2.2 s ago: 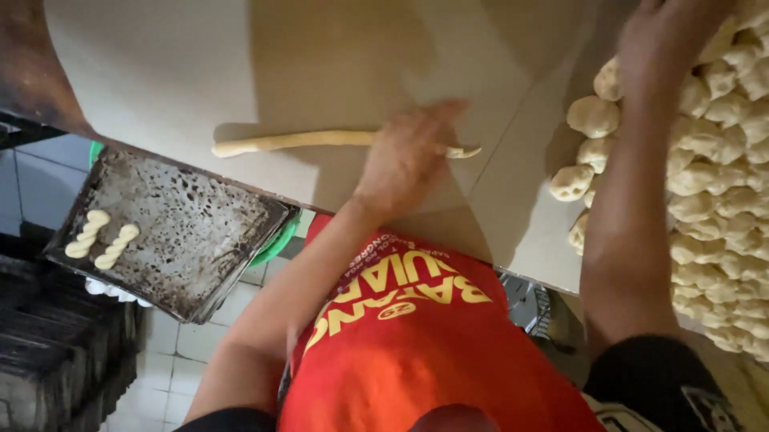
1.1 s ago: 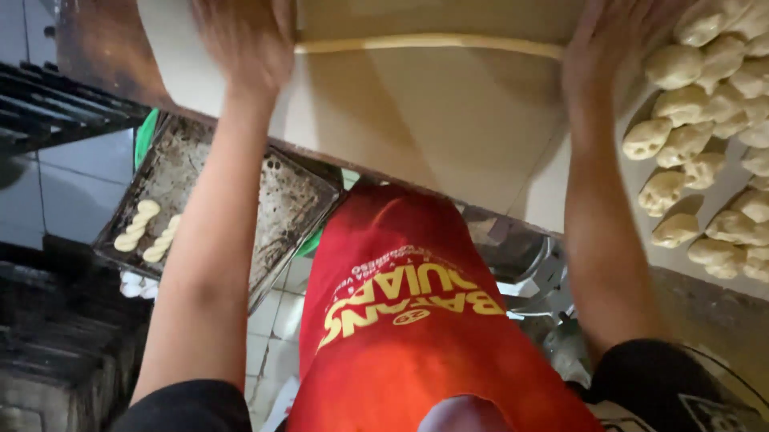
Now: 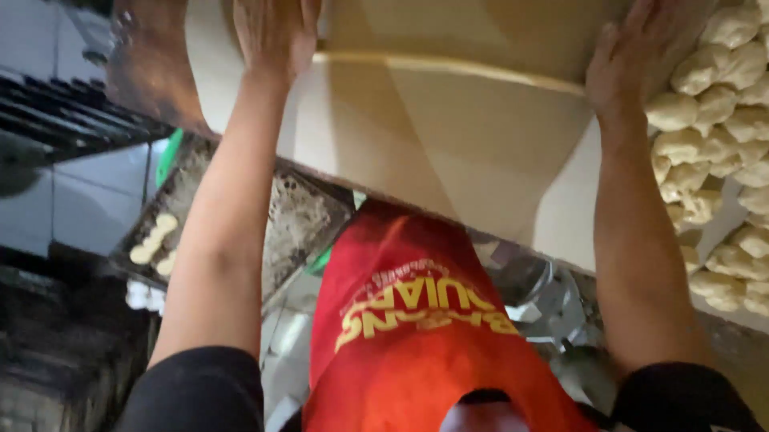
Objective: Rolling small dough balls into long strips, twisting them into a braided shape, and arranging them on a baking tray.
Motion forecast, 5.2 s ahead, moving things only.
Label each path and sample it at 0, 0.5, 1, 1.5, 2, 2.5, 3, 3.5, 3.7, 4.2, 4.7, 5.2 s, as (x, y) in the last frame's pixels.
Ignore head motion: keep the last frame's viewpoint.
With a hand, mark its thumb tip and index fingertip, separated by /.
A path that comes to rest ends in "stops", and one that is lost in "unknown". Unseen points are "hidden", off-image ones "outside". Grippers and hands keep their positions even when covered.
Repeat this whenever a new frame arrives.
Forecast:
pale dough piece: (445, 65) (421, 134) (430, 87) (438, 81) (444, 100) (453, 131) (473, 140) (421, 111) (407, 90) (442, 30) outside outside
right hand: (599, 34)/outside (424, 185)/(449, 135) (501, 108)/(564, 67) (582, 88)/(640, 55) (556, 155)/(618, 132) (611, 176)/(624, 173) (625, 106)/(650, 96) (480, 115)/(488, 79) (398, 93)/(412, 36) (460, 81)/(468, 32) outside outside

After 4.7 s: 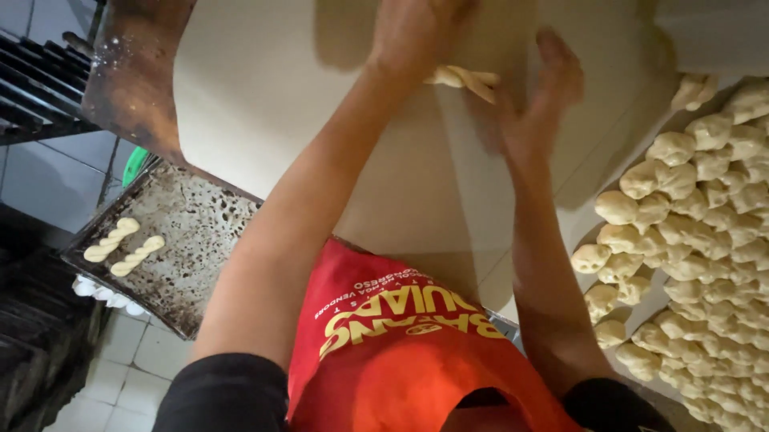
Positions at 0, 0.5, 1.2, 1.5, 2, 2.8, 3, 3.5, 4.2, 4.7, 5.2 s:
pale dough piece: (452, 77) (478, 81) (460, 71) (454, 75) (183, 252) (160, 274) stops
pale dough piece: (590, 258) (590, 258) (590, 258) (590, 258) (590, 258) (590, 258) (590, 258) (461, 235) (422, 195) (439, 166) (410, 181)
left hand: (460, 20)/(458, 23) (508, 74)/(509, 70) (386, 64)/(422, 30) (412, 71)/(410, 51) (176, 275)/(159, 268) (189, 281)/(170, 266) (182, 267)/(166, 260) (174, 259)/(161, 240) (451, 214)/(449, 170) (418, 149)/(412, 106) (380, 175)/(368, 134)
right hand: (503, 75)/(532, 39) (543, 83)/(546, 80) (543, 88)/(517, 71) (499, 69)/(508, 63) (207, 232)/(204, 222) (305, 284)/(296, 278) (460, 283)/(477, 284) (459, 262)/(457, 254) (435, 130)/(457, 104) (410, 197)/(432, 149) (452, 228)/(465, 206)

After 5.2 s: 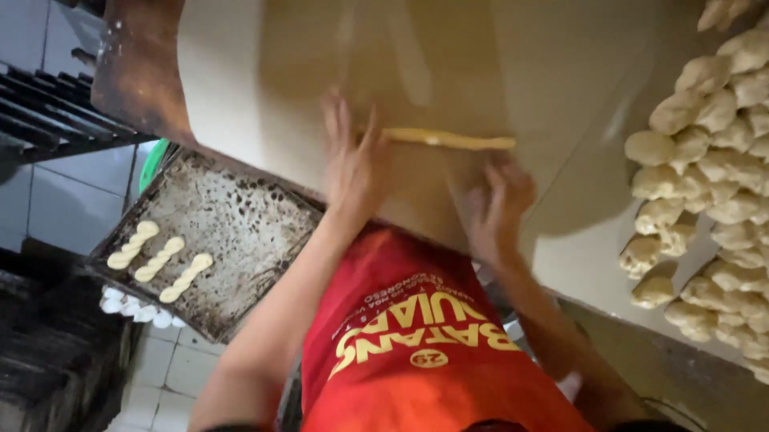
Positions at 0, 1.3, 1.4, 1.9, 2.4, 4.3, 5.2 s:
pale dough piece: (430, 139) (417, 126) (424, 100) (429, 130) (412, 103) (429, 165) (413, 178)
left hand: (399, 134)/(384, 86) (391, 141)/(397, 105) (386, 75)/(366, 45) (330, 111)/(312, 66) (401, 120)/(390, 72) (336, 97)/(320, 60) (372, 217)/(381, 177)
right hand: (481, 180)/(492, 154) (410, 156)/(439, 104) (437, 95)/(477, 53) (504, 146)/(540, 112) (399, 131)/(420, 90) (542, 122)/(569, 96) (403, 236)/(423, 193)

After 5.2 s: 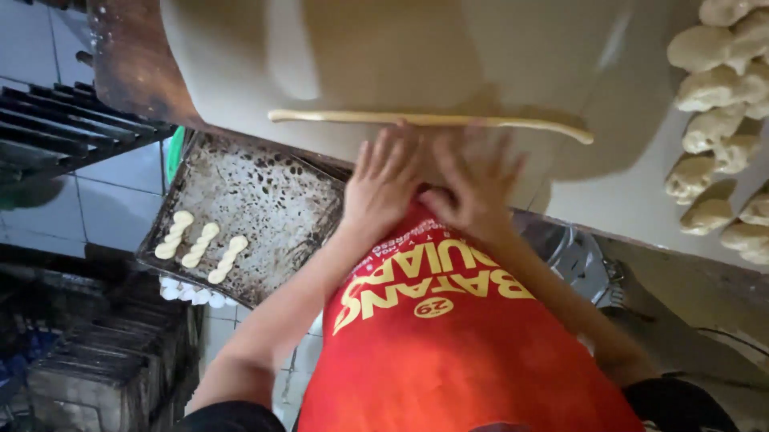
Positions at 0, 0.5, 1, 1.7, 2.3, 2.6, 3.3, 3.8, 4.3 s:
pale dough piece: (433, 119) (431, 72) (440, 30) (414, 79) (421, 45) (432, 67) (471, 86) (440, 108) (405, 95)
left hand: (394, 169)/(397, 125) (371, 79)/(332, 32) (302, 1)/outside (393, 108)/(375, 56) (317, 52)/outside (314, 51)/outside (464, 103)/(465, 76) (432, 119)/(420, 111) (368, 84)/(347, 81)
right hand: (429, 185)/(445, 134) (421, 105)/(464, 35) (565, 16)/outside (392, 132)/(426, 65) (490, 49)/outside (517, 41)/outside (680, 88)/(690, 83) (582, 68)/(595, 59) (470, 101)/(480, 60)

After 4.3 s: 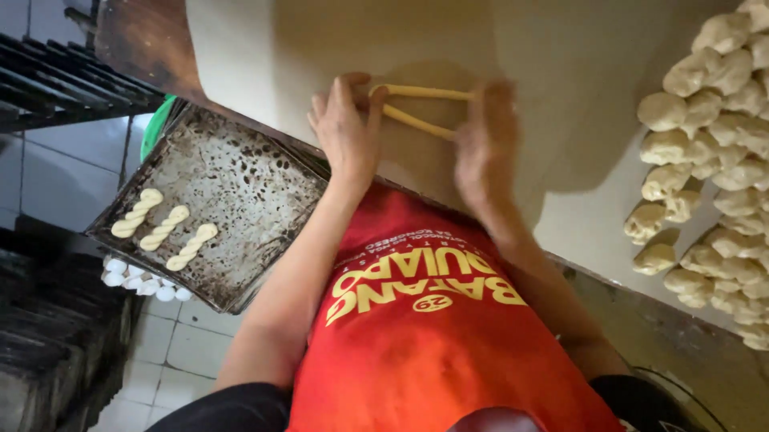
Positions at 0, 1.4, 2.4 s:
pale dough piece: (415, 106) outside outside
left hand: (383, 89)/(364, 83) outside outside
right hand: (472, 122)/(488, 86) outside outside

